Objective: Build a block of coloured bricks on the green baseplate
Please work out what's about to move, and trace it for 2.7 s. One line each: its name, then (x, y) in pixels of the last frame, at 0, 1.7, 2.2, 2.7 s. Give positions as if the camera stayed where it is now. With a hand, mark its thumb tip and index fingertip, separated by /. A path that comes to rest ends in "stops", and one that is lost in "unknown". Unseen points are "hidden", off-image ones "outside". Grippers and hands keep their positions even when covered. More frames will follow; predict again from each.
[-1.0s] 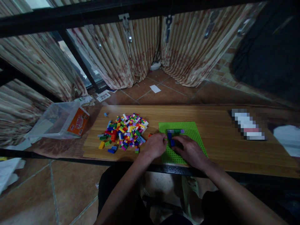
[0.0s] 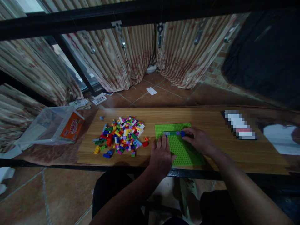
dark blue brick: (183, 133) hidden hidden (143, 136)
red brick: (109, 141) (109, 141) (118, 135) (130, 128)
right hand: (184, 137)/(182, 133) (125, 133)/(124, 131) (110, 145)/(108, 147) (126, 129)/(129, 125)

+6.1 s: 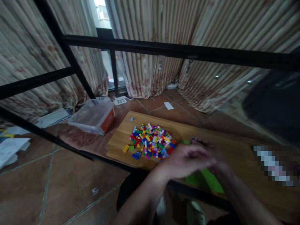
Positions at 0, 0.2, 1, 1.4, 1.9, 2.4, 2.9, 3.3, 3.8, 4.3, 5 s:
light grey brick: (193, 139) (203, 142) (209, 160) (205, 162) (196, 162) (199, 162) (198, 161) (197, 161) (197, 160) stops
left hand: (210, 157)/(208, 154) (200, 151)/(197, 150) (190, 155)/(190, 154) (189, 155)/(192, 156) (192, 160)/(193, 165) (195, 164)/(197, 173) (194, 162)/(196, 166) (192, 161)/(193, 166) (195, 162)/(192, 162) (197, 163)/(194, 162) (194, 159)/(195, 161)
right hand: (191, 140)/(190, 142) (201, 144)/(201, 145) (208, 162)/(204, 161) (206, 166)/(202, 163) (196, 168)/(194, 165) (200, 167)/(197, 166) (199, 164)/(196, 160) (200, 163)/(196, 160) (199, 162)/(196, 164) (202, 162)/(198, 165) (200, 159)/(197, 163)

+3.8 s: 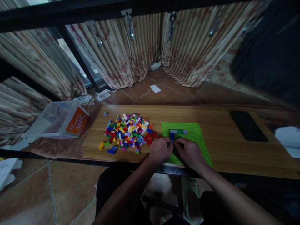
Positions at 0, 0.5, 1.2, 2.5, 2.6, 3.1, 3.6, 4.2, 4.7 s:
dark green brick: hidden hidden hidden hidden hidden hidden hidden (182, 168) (200, 144)
right hand: (175, 143)/(173, 145) (177, 141)/(175, 145) (176, 139)/(174, 143) (176, 144)/(176, 148) (176, 143)/(174, 147) (177, 144)/(175, 148) (177, 142)/(177, 148) (181, 173)/(175, 169) (199, 149)/(195, 141)

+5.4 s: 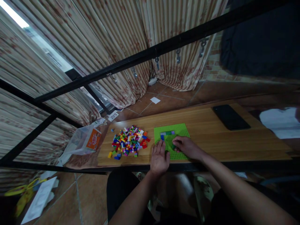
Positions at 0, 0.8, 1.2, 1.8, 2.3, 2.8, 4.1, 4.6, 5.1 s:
dark green brick: (176, 147) (171, 143) (171, 143) (167, 145) stops
left hand: (168, 153)/(165, 143) (167, 153)/(162, 141) (168, 153)/(162, 142) (168, 154)/(164, 142) (168, 154)/(167, 145) (169, 155)/(167, 146) (165, 146)/(163, 148) (169, 145)/(163, 148) unknown
right hand: (173, 142)/(172, 146) (172, 145)/(169, 145) (170, 144)/(169, 145) (170, 146)/(168, 146) (170, 146)/(167, 146) (169, 146)/(167, 146) (173, 143)/(174, 148) (172, 143)/(174, 148) (171, 142)/(172, 145)

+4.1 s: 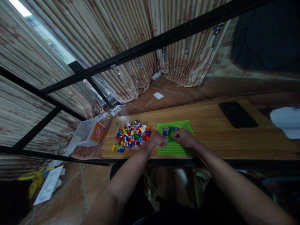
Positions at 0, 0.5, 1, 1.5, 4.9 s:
right hand: (176, 138)/(176, 143) (175, 139)/(176, 143) (174, 137)/(175, 141) (176, 136)/(178, 139) (161, 153)/(162, 148)

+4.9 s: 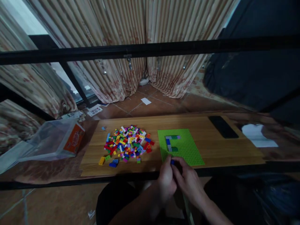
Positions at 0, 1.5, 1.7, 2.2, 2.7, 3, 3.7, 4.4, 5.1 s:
blue brick: (172, 162) (181, 148) stops
left hand: (170, 153)/(175, 159) (170, 148)/(173, 147) (172, 148)/(174, 148) (176, 148)/(174, 148) (177, 150)/(175, 148) (177, 149)/(176, 149) (175, 147)/(176, 148) unknown
right hand: (173, 165)/(171, 160) (183, 150)/(179, 149) (181, 149)/(178, 149) (180, 150)/(177, 149) (179, 151)/(177, 149) (180, 152)/(177, 149) (184, 147)/(184, 151) (184, 147)/(184, 152) (186, 141)/(181, 141)

